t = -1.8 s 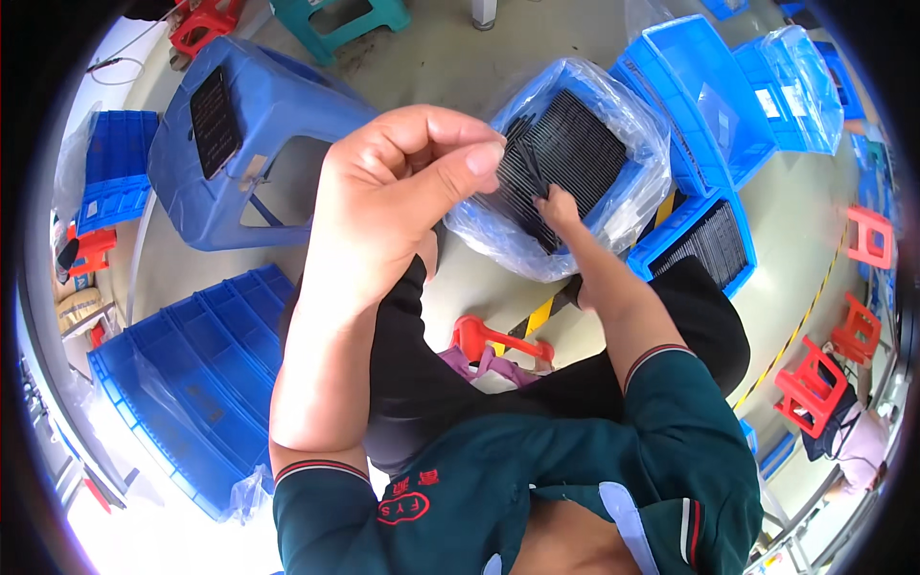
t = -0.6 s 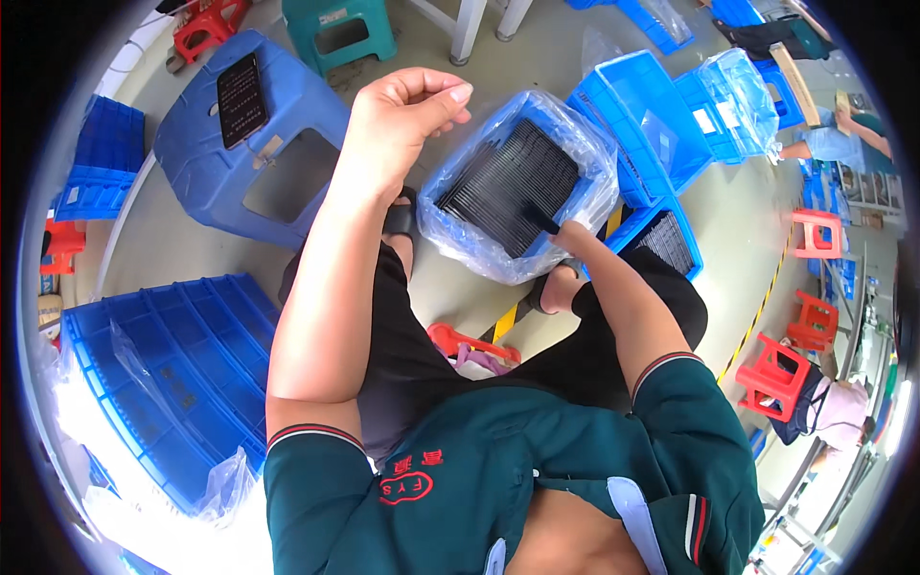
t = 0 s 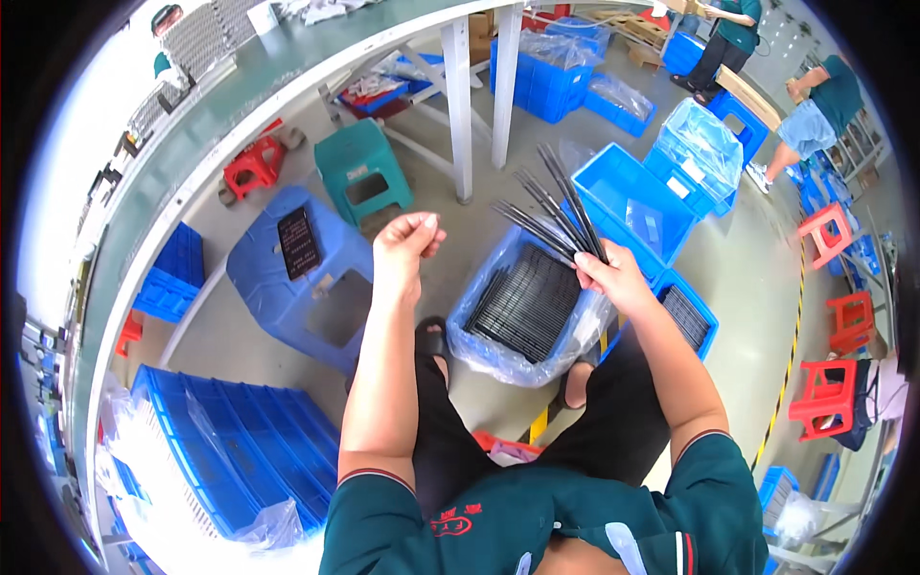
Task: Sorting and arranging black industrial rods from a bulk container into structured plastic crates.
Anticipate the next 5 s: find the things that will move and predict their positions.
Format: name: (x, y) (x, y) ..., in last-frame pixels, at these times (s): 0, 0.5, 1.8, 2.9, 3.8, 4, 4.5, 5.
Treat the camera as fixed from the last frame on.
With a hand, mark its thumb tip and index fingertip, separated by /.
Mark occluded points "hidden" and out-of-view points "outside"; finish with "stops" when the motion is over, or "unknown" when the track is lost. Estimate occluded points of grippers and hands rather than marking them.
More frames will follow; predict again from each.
bundle of black rods: (563, 223) (549, 233) (532, 253) (525, 266) (519, 279) stops
left hand: (433, 219)/(436, 219) (444, 224)/(450, 226) (457, 243)/(455, 238) (444, 234)/(442, 234) (469, 261)/(465, 256) (450, 249)/(447, 247) (456, 253)/(454, 247) (431, 231)/(431, 232)
right hand: (577, 256)/(577, 267) (565, 265)/(572, 274) (553, 277)/(568, 280) (550, 288)/(558, 295) (547, 292)/(555, 306) stops

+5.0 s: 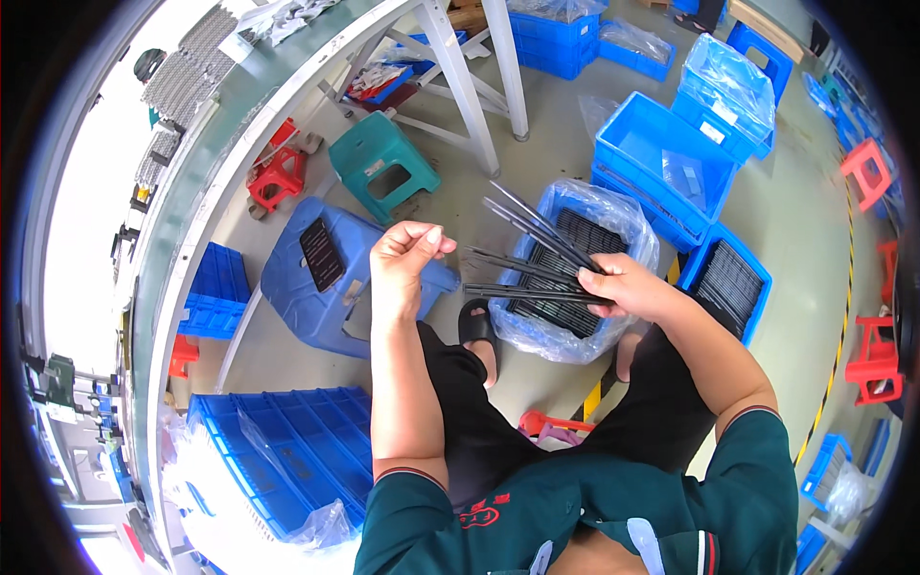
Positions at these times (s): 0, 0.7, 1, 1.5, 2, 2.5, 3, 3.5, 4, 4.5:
bundle of black rods: (546, 264) (538, 293) (538, 292) (532, 301) (529, 300) (530, 298) (532, 300) (530, 305) (530, 308) (616, 214)
left hand: (438, 231)/(439, 231) (463, 255)/(460, 251) (439, 246)/(437, 243) (459, 255)/(456, 251) (450, 250)/(454, 253) (454, 254)/(459, 252) (469, 260)/(471, 257) (448, 249)/(449, 246) (472, 262)/(470, 253) (440, 219)/(442, 214)
right hand: (578, 274)/(587, 294) (574, 299)/(584, 319) (573, 299)/(582, 320) (566, 304)/(579, 322) (564, 306)/(580, 320) (567, 304)/(582, 318) (566, 303)/(587, 316) (565, 308)/(586, 321) (566, 313)/(584, 323) (669, 253)/(679, 234)

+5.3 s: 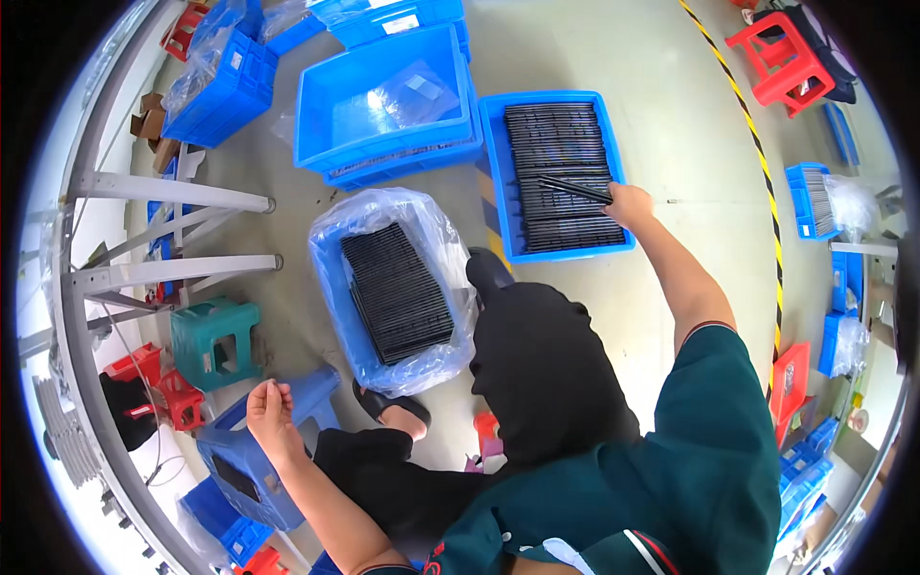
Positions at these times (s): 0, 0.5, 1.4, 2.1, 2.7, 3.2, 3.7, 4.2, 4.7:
bundle of black rods: (578, 191) (551, 171) (562, 161) hidden hidden hidden hidden hidden hidden
bundle of black rods: hidden hidden hidden hidden hidden hidden (418, 320) (404, 306) (412, 296)
left hand: (270, 386)/(271, 381) (275, 392)/(277, 390) (284, 395)/(285, 394) (270, 427)/(270, 420) (260, 468)/(257, 461) (262, 472)/(257, 465) (263, 468)/(259, 461) (254, 462)/(254, 455) (248, 462)/(249, 452)
right hand: (604, 210)/(614, 199) (586, 168)/(584, 163) (520, 181)/(522, 176) (392, 248)/(392, 243) (445, 311)/(440, 299) (441, 308)/(441, 302) (435, 301)/(440, 297) (415, 282)/(422, 279) (431, 272)/(431, 267)

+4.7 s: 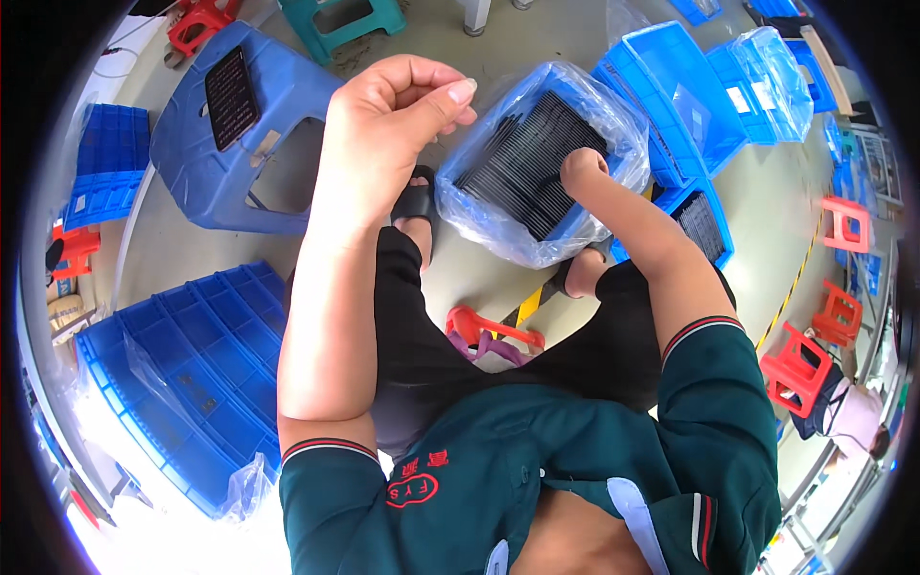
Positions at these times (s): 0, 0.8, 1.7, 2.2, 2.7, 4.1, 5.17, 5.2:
bundle of black rods: (549, 181) (645, 82) (612, 121) (598, 119) (596, 131) (591, 146) (580, 151) (579, 154)
left hand: (471, 84)/(466, 81) (453, 42)/(455, 47) (500, 87)/(500, 86) (515, 110)/(509, 104) (497, 95)/(490, 91) (483, 96)/(490, 90) (493, 118)/(493, 111) (488, 115)/(487, 109)
right hand: (586, 190)/(588, 188) (666, 140)/(661, 156) (641, 180)/(647, 187) (629, 177)/(637, 185) (629, 181)/(647, 191) (631, 193)/(650, 204) (621, 186)/(622, 202) (621, 189)/(621, 206)

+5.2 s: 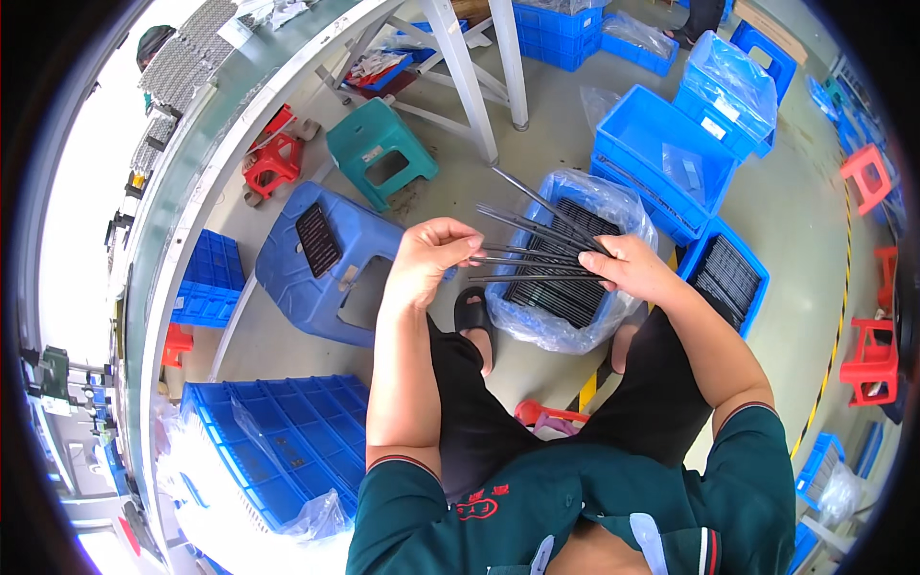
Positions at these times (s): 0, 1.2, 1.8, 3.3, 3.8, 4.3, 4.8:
bundle of black rods: (546, 244) (536, 269) (540, 267) (652, 203) (779, 300) (743, 307) (731, 307)
left hand: (471, 238)/(472, 234) (454, 230)/(455, 226) (472, 241)/(471, 240) (441, 204)/(444, 201) (480, 209)/(482, 210) (397, 264)/(393, 260) (384, 248)/(379, 245)
right hand: (581, 257)/(593, 270) (575, 269)/(588, 291) (571, 275)/(593, 291) (655, 239)/(669, 224) (742, 329)/(752, 332) (707, 345)/(720, 346) (707, 339)/(716, 333)

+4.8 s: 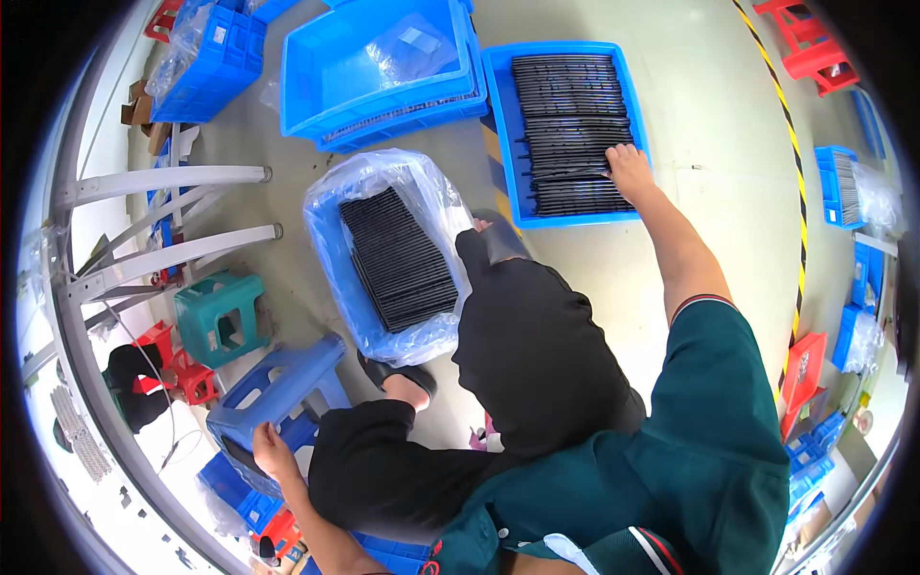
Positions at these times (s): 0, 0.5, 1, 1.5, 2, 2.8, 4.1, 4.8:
left hand: (271, 426)/(268, 425) (258, 432)/(255, 429) (267, 426)/(264, 422) (282, 419)/(278, 416) (274, 409)/(268, 406) (277, 440)/(270, 436) (271, 448)/(265, 441) (259, 438)/(257, 430)
right hand: (608, 174)/(612, 159) (615, 166)/(612, 155) (601, 174)/(607, 167) (542, 189)/(539, 178) (545, 159)/(544, 157) (427, 219)/(424, 212) (436, 252)/(437, 246) (437, 251)/(438, 243)

